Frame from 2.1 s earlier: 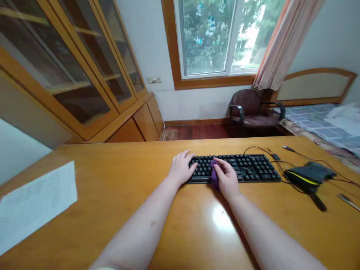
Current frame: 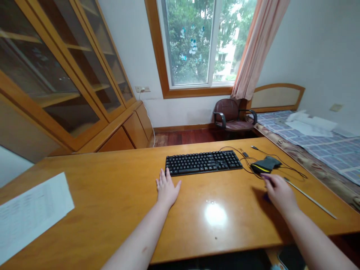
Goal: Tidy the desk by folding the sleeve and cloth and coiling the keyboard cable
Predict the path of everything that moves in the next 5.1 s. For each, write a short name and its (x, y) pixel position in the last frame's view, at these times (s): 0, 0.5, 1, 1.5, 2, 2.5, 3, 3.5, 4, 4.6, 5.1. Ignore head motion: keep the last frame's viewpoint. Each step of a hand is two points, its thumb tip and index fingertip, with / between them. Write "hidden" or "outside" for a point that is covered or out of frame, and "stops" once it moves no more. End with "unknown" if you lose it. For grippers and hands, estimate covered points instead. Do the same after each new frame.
gray and yellow fabric sleeve: (265, 166) (263, 166) (234, 149) (192, 159) (170, 162) (211, 157) (235, 153) (232, 153) (221, 163) (201, 155) (177, 161)
purple cloth: (268, 196) (280, 194) (292, 193) stops
left hand: (179, 181)/(167, 169) (173, 178)/(165, 171) (173, 175)/(164, 166) (172, 174)/(167, 167) (172, 174)/(161, 164) stops
right hand: (262, 180)/(258, 178) (262, 159)/(270, 165) (237, 158)/(237, 150) (194, 164)/(192, 156) (173, 169)/(167, 163) (214, 163)/(207, 156) (240, 152)/(235, 147) (234, 152)/(229, 149) (220, 159)/(216, 158) (189, 155)/(191, 156) (168, 162)/(169, 162)

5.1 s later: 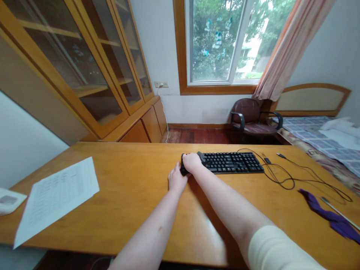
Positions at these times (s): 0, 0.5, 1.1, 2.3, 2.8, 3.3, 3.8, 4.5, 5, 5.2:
gray and yellow fabric sleeve: (193, 160) (186, 157) (209, 152) (240, 194) (240, 194) (232, 212) (224, 211) (212, 190) (211, 200) (212, 201)
left hand: (189, 174)/(179, 162) (189, 174)/(178, 162) (190, 173)/(178, 161) (186, 171)/(183, 163) (181, 170)/(175, 163) (218, 201)/(218, 185) (219, 202)/(220, 189) (203, 195)/(205, 188) (207, 196)/(203, 196) (205, 193)/(202, 194)
right hand: (185, 160)/(185, 159) (189, 155)/(186, 153) (211, 150)/(207, 146) (255, 168)/(261, 164) (245, 170)/(247, 166) (228, 193)/(225, 186) (233, 193)/(234, 191) (233, 199)/(230, 197) (222, 202)/(219, 199) (227, 208)/(220, 199)

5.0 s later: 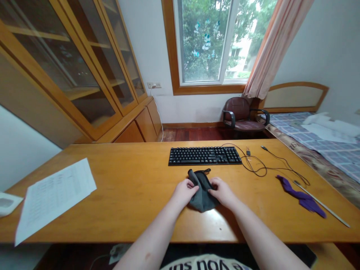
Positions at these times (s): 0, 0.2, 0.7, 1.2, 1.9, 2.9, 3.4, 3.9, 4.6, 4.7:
gray and yellow fabric sleeve: (202, 191) (203, 192) (203, 192) (199, 201) (196, 199) (197, 199) (200, 196) stops
left hand: (197, 187)/(194, 187) (196, 184)/(193, 185) (193, 192)/(196, 185) (198, 203)/(200, 198) (186, 195)/(183, 188) (202, 213)/(197, 187) (199, 209)/(193, 183) (193, 188)/(189, 174) (191, 179)/(193, 174) (189, 179)/(190, 174)
right hand: (210, 191)/(208, 188) (215, 195)/(208, 188) (212, 186)/(215, 184) (211, 198)/(213, 199) (208, 186)/(207, 189) (205, 188)/(202, 180) (209, 192)/(211, 179) (210, 190)/(207, 183) (208, 208)/(203, 188) (210, 205)/(206, 197)

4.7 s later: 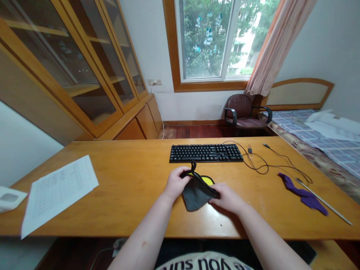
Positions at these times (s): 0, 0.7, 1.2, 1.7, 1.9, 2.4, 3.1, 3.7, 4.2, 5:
left hand: (190, 175)/(191, 171) (182, 193)/(183, 196) (174, 194)/(176, 198) (165, 200)/(172, 203) (165, 199)/(172, 201) (167, 194)/(174, 191) (170, 179)/(172, 178) (174, 171)/(173, 168) (171, 191)/(170, 193) (171, 191)/(172, 189)
right hand: (211, 201)/(207, 193) (221, 175)/(218, 166) (221, 171)/(215, 171) (227, 204)/(223, 199) (228, 206)/(225, 198) (229, 198)/(226, 198) (226, 179)/(224, 179) (226, 175)/(228, 174) (230, 191)/(235, 197) (234, 199)/(240, 204)

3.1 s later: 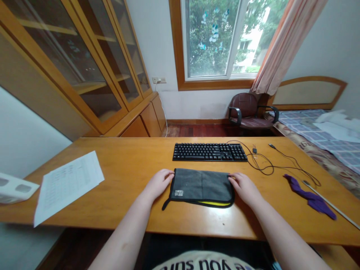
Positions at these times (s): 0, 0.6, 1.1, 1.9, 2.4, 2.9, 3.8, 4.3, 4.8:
gray and yellow fabric sleeve: (202, 187) (204, 189) (205, 189) (207, 189) (206, 189) (206, 189) (206, 188) (207, 190) (218, 189)
left hand: (173, 177)/(175, 175) (177, 169)/(176, 166) (174, 188)/(172, 190) (173, 189)/(175, 187) (174, 189)/(175, 188) (214, 205)/(212, 183) (181, 179)/(175, 171) (185, 181)/(174, 169) (207, 186)/(200, 162)
right hand: (229, 179)/(227, 178) (230, 175)/(231, 174) (233, 191)/(239, 197) (237, 199)/(243, 204) (236, 197)/(238, 202) (212, 191)/(215, 176) (206, 200)/(208, 182) (201, 210)/(203, 186) (218, 190)/(215, 181)

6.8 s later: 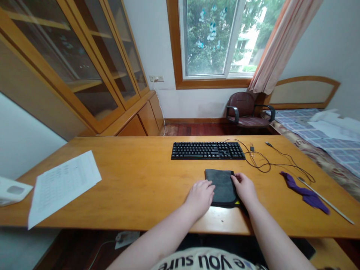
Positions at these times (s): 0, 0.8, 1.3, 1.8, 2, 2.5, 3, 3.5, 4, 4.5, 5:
gray and yellow fabric sleeve: (221, 187) (219, 188) (219, 190) (216, 192) (202, 168) (184, 149) stops
purple cloth: (305, 193) (305, 193) (305, 193) (305, 193) (305, 193) (305, 193) (305, 193) (275, 180) (214, 177) (208, 179) (210, 180)
left hand: (213, 194)/(218, 188) (223, 199)/(214, 178) (217, 189)/(210, 174) (212, 179)/(212, 176) (197, 157)/(197, 154) (181, 140)/(180, 137) (194, 150)/(191, 143) (205, 171)/(207, 166) (209, 172)/(204, 160) (201, 168)/(201, 169) (203, 173)/(204, 172)
right hand: (232, 176)/(232, 178) (221, 182)/(218, 173) (226, 184)/(235, 178) (225, 184)/(228, 174) (231, 182)/(234, 174) (233, 183)/(233, 177) (243, 182)/(244, 176) (273, 184)/(272, 185) (213, 167)/(213, 172) (211, 176)/(211, 174) (213, 178)/(217, 179)

